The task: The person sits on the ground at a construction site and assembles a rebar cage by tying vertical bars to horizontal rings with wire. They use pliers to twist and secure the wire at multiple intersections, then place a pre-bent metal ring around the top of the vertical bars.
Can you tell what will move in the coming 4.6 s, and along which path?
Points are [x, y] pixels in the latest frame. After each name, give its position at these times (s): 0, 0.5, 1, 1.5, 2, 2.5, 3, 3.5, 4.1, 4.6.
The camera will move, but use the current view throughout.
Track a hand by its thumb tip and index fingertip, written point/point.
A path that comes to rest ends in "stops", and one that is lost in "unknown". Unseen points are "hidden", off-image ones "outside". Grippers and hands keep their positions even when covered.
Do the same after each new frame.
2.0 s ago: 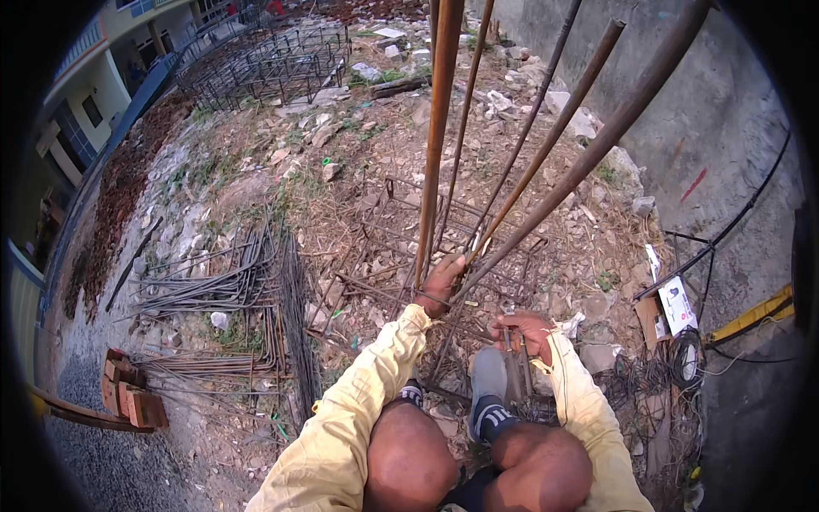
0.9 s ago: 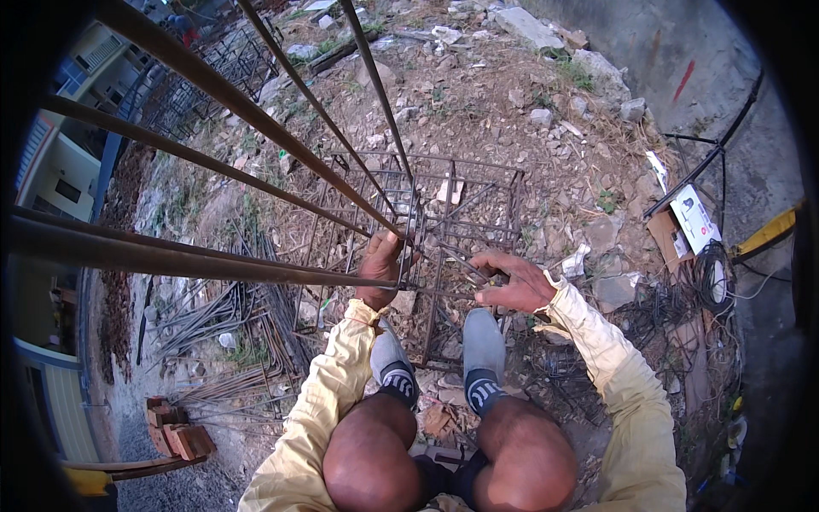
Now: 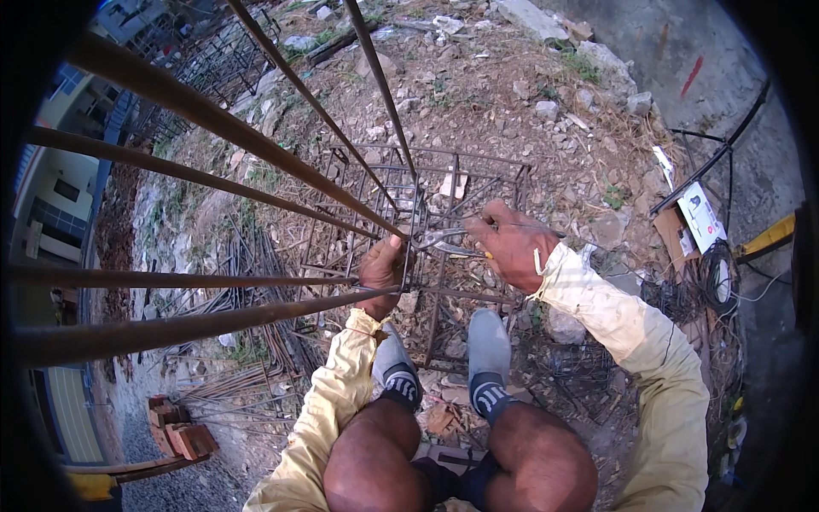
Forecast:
metal pincer pliers: [461, 242] [455, 210] [464, 252] [471, 263] [465, 247] [457, 211] [469, 260] [467, 251] [467, 225] [472, 230]
right hand: [491, 251]/[482, 228] [483, 194]/[471, 186] [481, 278]/[495, 259] [502, 292]/[503, 263] [510, 274]/[501, 260] [494, 189]/[493, 178] [492, 301]/[510, 289] [507, 273]/[503, 262] [500, 218]/[496, 203] [495, 241]/[511, 230]

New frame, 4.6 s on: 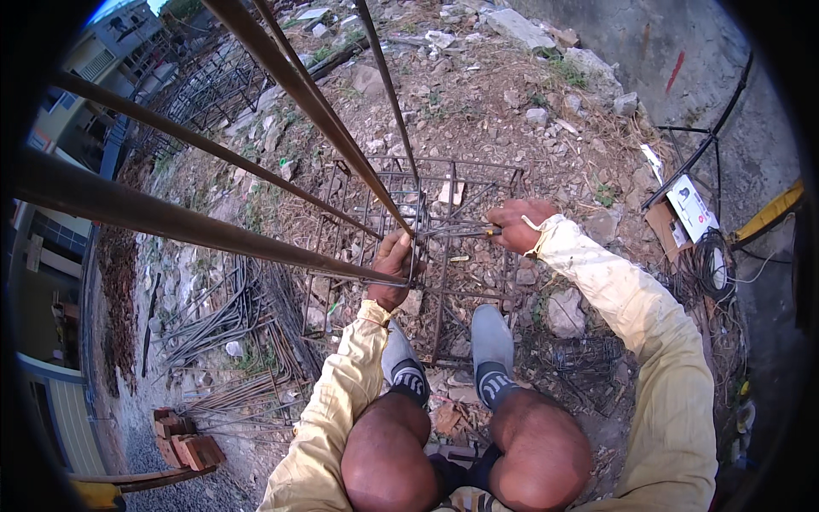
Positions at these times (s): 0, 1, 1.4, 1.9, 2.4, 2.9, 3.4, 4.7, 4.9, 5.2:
metal pincer pliers: [470, 229] [472, 240] [477, 257] [484, 244] [638, 231] [518, 277] [521, 230] [441, 182] [447, 171] [450, 170]
thin binding wire: hidden hidden [465, 281] [468, 283] [455, 257] [481, 289] [485, 281] [421, 173] stops
left hand: [403, 238]/[409, 236] [439, 318]/[440, 303] [467, 272]/[478, 285] [448, 277]/[459, 297] [455, 250]/[464, 254] [455, 283]/[467, 284] [468, 321]/[475, 314] [418, 150]/[419, 151] [419, 154]/[423, 153] [419, 156]/[427, 158]
right hand: [491, 238]/[506, 227] [489, 259]/[501, 247] [485, 246]/[494, 283] [492, 257]/[504, 247] [662, 239]/[637, 215] [501, 296]/[515, 278] [498, 236]/[500, 235] [424, 188]/[425, 191] [422, 177]/[426, 177] [430, 173]/[441, 163]

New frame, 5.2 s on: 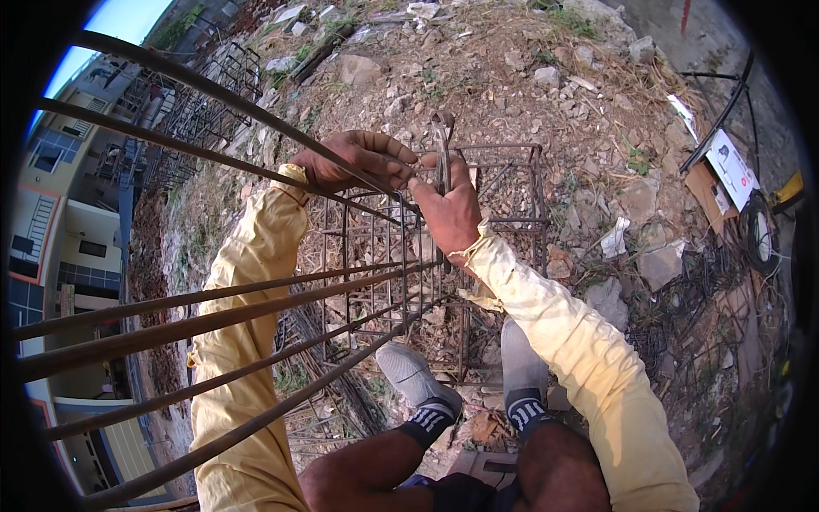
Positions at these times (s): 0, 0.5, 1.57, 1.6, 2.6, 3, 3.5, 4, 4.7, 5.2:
metal pincer pliers: [443, 173] [451, 183] [409, 184] [404, 184] [409, 172] [398, 192] [410, 183] [429, 174] [414, 207] [393, 199]
thin binding wire: [412, 180] [413, 192] [395, 223] [389, 225] [394, 223] [380, 226] [380, 216] [393, 176] [413, 180] [400, 174]
left hand: [398, 165]/[412, 162] [399, 177]/[415, 179] [375, 229]/[386, 222] [376, 231]/[387, 224] [371, 234]/[385, 231] [369, 234]/[381, 228] [364, 224]/[370, 219] [380, 174]/[377, 175] [405, 173]/[422, 159] [400, 176]/[421, 152]
right hand: [418, 182]/[431, 166] [422, 191]/[417, 191] [383, 208]/[412, 176] [383, 209]/[411, 177] [397, 220]/[404, 192] [385, 218]/[387, 184] [389, 205]/[398, 181] [411, 194]/[422, 182] [432, 196]/[430, 187] [424, 188]/[413, 175]

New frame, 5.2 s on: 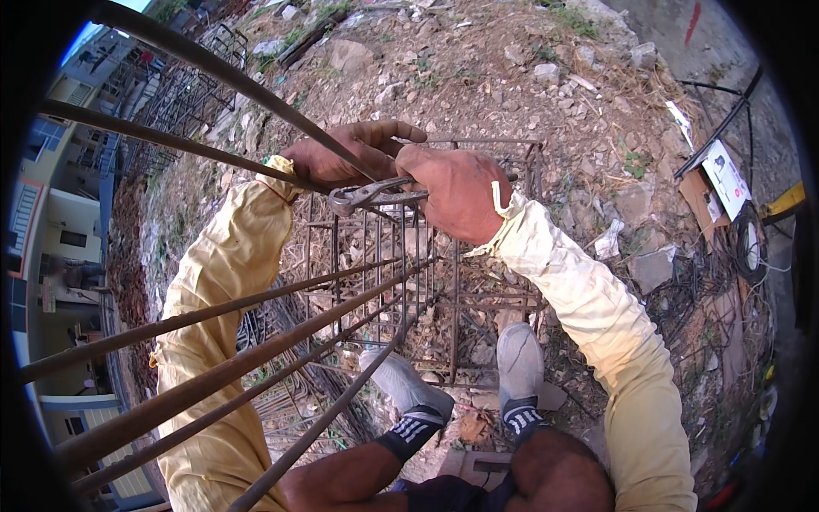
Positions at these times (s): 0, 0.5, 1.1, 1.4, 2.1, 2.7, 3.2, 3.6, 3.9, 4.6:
metal pincer pliers: [390, 195] [398, 186] [429, 160] [439, 184] [432, 190] [469, 194] [460, 188] [451, 179] [472, 209] [483, 201]
thin binding wire: [398, 166] [397, 166] [396, 187] [404, 187] [398, 194] [419, 194] [417, 191] [416, 185] [411, 192] [419, 192]
left hand: [399, 169]/[420, 143] [381, 202]/[395, 188] [386, 184]/[392, 187] [388, 183]/[395, 188] [389, 183]/[396, 187] [391, 180]/[399, 185] [390, 180]/[398, 185] [392, 183]/[397, 185] [391, 183]/[395, 187] [397, 180]/[400, 186]
right hand: [426, 184]/[415, 169] [415, 191]/[420, 177] [406, 173]/[415, 179] [414, 180]/[414, 180] [408, 197]/[423, 197] [489, 207]/[468, 183] [490, 181]/[446, 167] [467, 182]/[457, 170] [488, 240]/[494, 220] [479, 191]/[516, 219]

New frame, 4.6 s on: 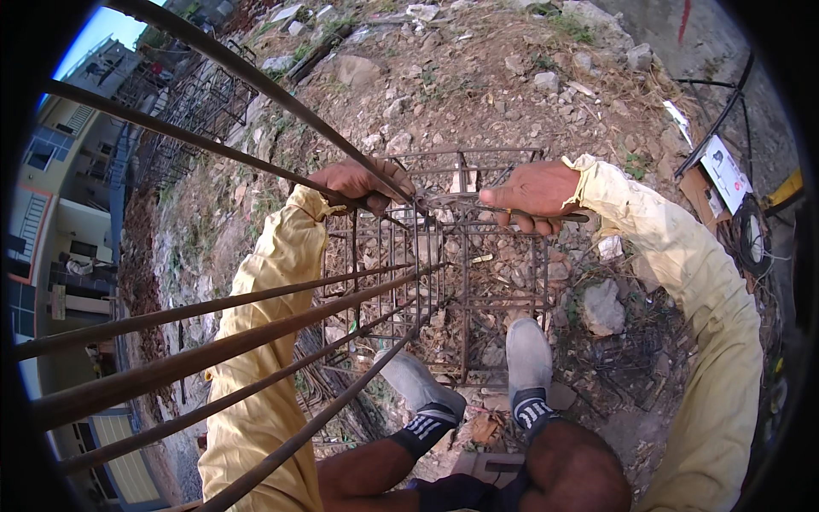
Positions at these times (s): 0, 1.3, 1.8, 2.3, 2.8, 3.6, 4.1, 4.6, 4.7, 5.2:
metal pincer pliers: [484, 205] [480, 199] [492, 206] [503, 200] [507, 225] [596, 388] hidden [595, 239] [473, 75] [278, 22]
rebar cage with long upright bars: [415, 264] [407, 257] [409, 255] [409, 255] [409, 255] [409, 255] [409, 255] [409, 255] [413, 242] [397, 236]
left hand: [405, 188]/[409, 195] [378, 187]/[382, 180] [290, 357]/[296, 355] [337, 431]/[344, 423] [488, 317]/[489, 315] [476, 437]/[472, 420] [472, 473]/[480, 459] [343, 423]/[374, 425] [335, 380]/[370, 368] [356, 299]/[399, 309]
right hand: [479, 195]/[516, 220] [487, 200]/[514, 214] [511, 240]/[524, 221] [498, 202]/[531, 221] [500, 218]/[506, 239] [616, 411]/[611, 387] unknown

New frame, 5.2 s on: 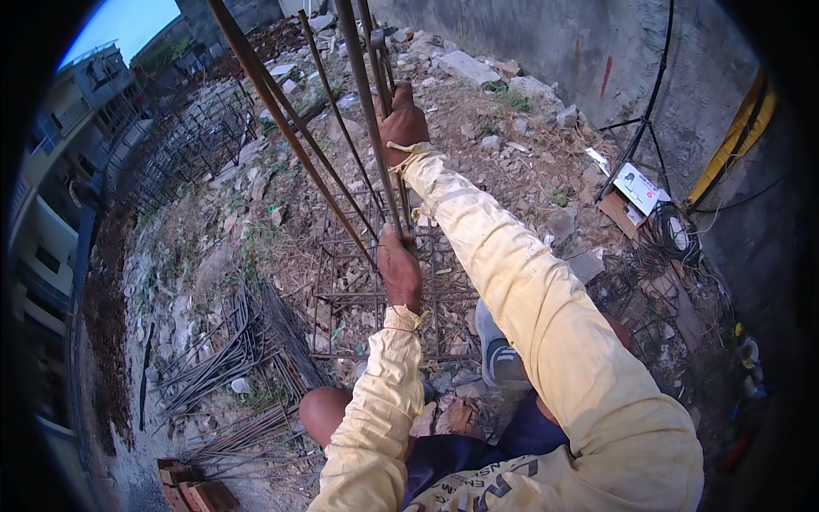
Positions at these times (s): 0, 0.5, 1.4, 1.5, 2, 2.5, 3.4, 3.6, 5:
metal pincer pliers: [386, 79] [380, 78] [442, 362] [440, 359] [515, 326] [457, 368] [515, 241] [494, 235] [518, 165]
rebar cage with long upright bars: [390, 230] [387, 236] [400, 259] [400, 259] [400, 259] [406, 255] [422, 247] [419, 260] [436, 262]
left hand: [386, 227]/[409, 238] [381, 228]/[402, 239] [452, 384]/[449, 391] [444, 379]/[442, 381] [293, 286]/[300, 281] [393, 356]/[380, 352] [432, 370]/[425, 364] [371, 337]/[359, 339] [450, 377]/[439, 369]
right hand: [375, 102]/[390, 93] [366, 96]/[389, 89] [436, 368]/[436, 342] [436, 376]/[437, 346] [498, 298]/[497, 310] [450, 335]/[451, 352] [516, 214]/[497, 219] [508, 202]/[483, 208] [511, 136]/[500, 156]

